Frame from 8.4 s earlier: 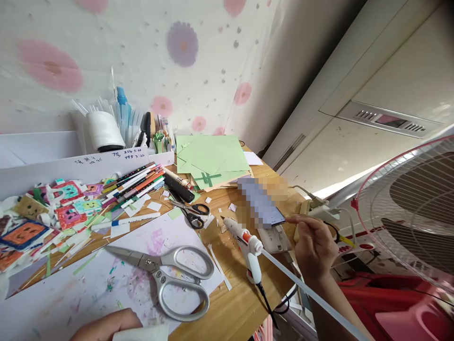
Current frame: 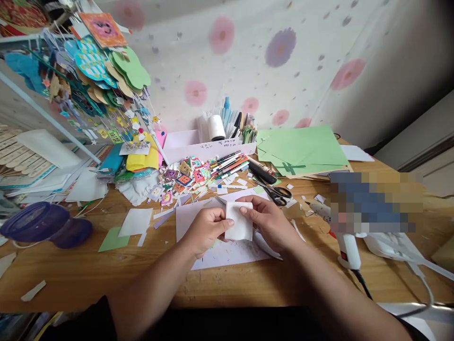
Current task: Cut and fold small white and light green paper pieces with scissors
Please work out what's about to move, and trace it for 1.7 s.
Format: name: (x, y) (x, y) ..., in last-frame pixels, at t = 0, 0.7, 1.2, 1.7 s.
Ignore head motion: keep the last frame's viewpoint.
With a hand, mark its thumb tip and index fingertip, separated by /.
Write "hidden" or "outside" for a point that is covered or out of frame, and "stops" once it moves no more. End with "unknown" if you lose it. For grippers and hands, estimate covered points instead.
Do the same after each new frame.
right hand: (239, 208)/(237, 204) (237, 211)/(243, 213) (242, 208)/(242, 217) (246, 205)/(245, 211)

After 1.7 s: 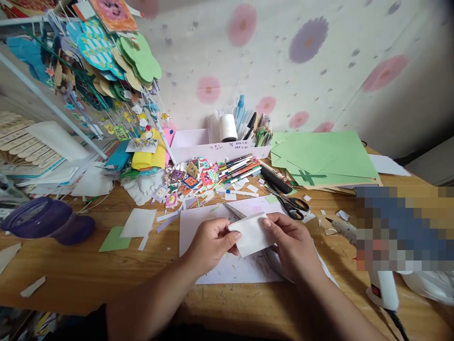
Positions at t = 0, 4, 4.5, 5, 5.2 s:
large silver scissors: (272, 254) (262, 249) (274, 251) (262, 284) (262, 293)
white folded paper piece: (251, 234) hidden (227, 217) (210, 203) (218, 213)
right hand: (262, 219)/(260, 224) (286, 291)/(248, 259) (297, 283)/(254, 241) (301, 319)/(235, 277) (301, 331)/(240, 284)

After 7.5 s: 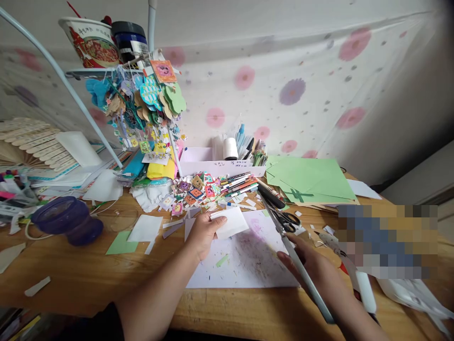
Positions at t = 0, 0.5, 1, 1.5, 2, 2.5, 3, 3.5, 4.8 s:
large silver scissors: (292, 252) (272, 233) (287, 242) (287, 242) (287, 242) (287, 242) (287, 242) (287, 242) (272, 254)
white folded paper piece: (230, 223) (233, 224) (243, 235) (244, 232) (249, 242) (244, 242) (233, 236) (220, 246) (219, 232)
white paper offcut: hidden hidden hidden hidden (200, 241) (160, 230) stops
left hand: (229, 216)/(228, 212) (231, 221)/(230, 216) (241, 230)/(242, 229) (239, 226)/(234, 230) (192, 241)/(189, 249) (184, 235)/(183, 229) (214, 237)/(215, 241) (219, 243)/(220, 243) (231, 224)/(228, 220)
right hand: (279, 253)/(280, 240) (279, 243)/(278, 230) (254, 229)/(253, 231) (259, 226)/(251, 227) (258, 237)/(257, 241) (252, 238)/(252, 242) (242, 234)/(244, 239) (231, 240)/(230, 239) (270, 272)/(267, 257)

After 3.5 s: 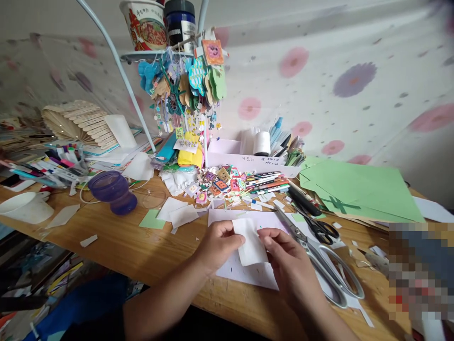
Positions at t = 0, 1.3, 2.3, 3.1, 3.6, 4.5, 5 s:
large silver scissors: (316, 254) (309, 262) (304, 266) (318, 282) (312, 282) (301, 282) (302, 284)
white folded paper piece: (250, 241) (251, 227) (250, 226) (254, 223) (251, 222) (246, 226) (247, 224)
left hand: (250, 238)/(250, 238) (266, 221)/(259, 217) (259, 221)/(252, 219) (259, 222)/(257, 222) stops
right hand: (263, 238)/(259, 237) (311, 281)/(303, 264) (314, 303)/(297, 255) (317, 315)/(305, 263) unknown

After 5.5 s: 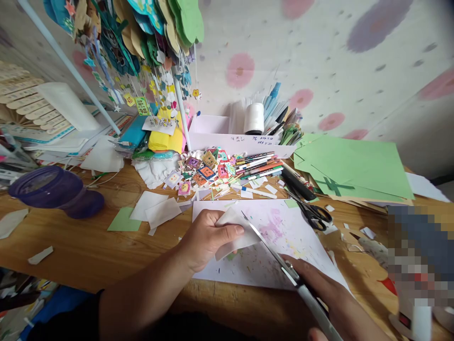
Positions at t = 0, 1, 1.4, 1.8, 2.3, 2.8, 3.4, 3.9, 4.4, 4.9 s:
large silver scissors: (297, 280) (299, 277) (293, 276) (293, 277) (297, 246) (310, 236) (308, 240) (302, 223) (312, 232) (312, 232)
white folded paper piece: (236, 231) (241, 237) (242, 243) (242, 242) (220, 212) (225, 214) (224, 217) (232, 221) (247, 226) (275, 210)
left hand: (246, 229)/(245, 232) (252, 235)/(247, 240) (257, 240)/(250, 248) (255, 239)/(247, 246) (233, 210)/(228, 213) (235, 211)/(233, 212) (236, 211)/(234, 213) (239, 214)/(234, 205) (249, 220)/(242, 213) (262, 321)/(261, 249)
right hand: (298, 333)/(283, 256) (300, 319)/(285, 255) (289, 317)/(277, 253) (291, 303)/(275, 258) (306, 264)/(305, 239) (319, 254)/(321, 235) (322, 259)/(321, 241) (309, 236)/(314, 224) (264, 239)/(260, 221) (278, 210)/(270, 204)

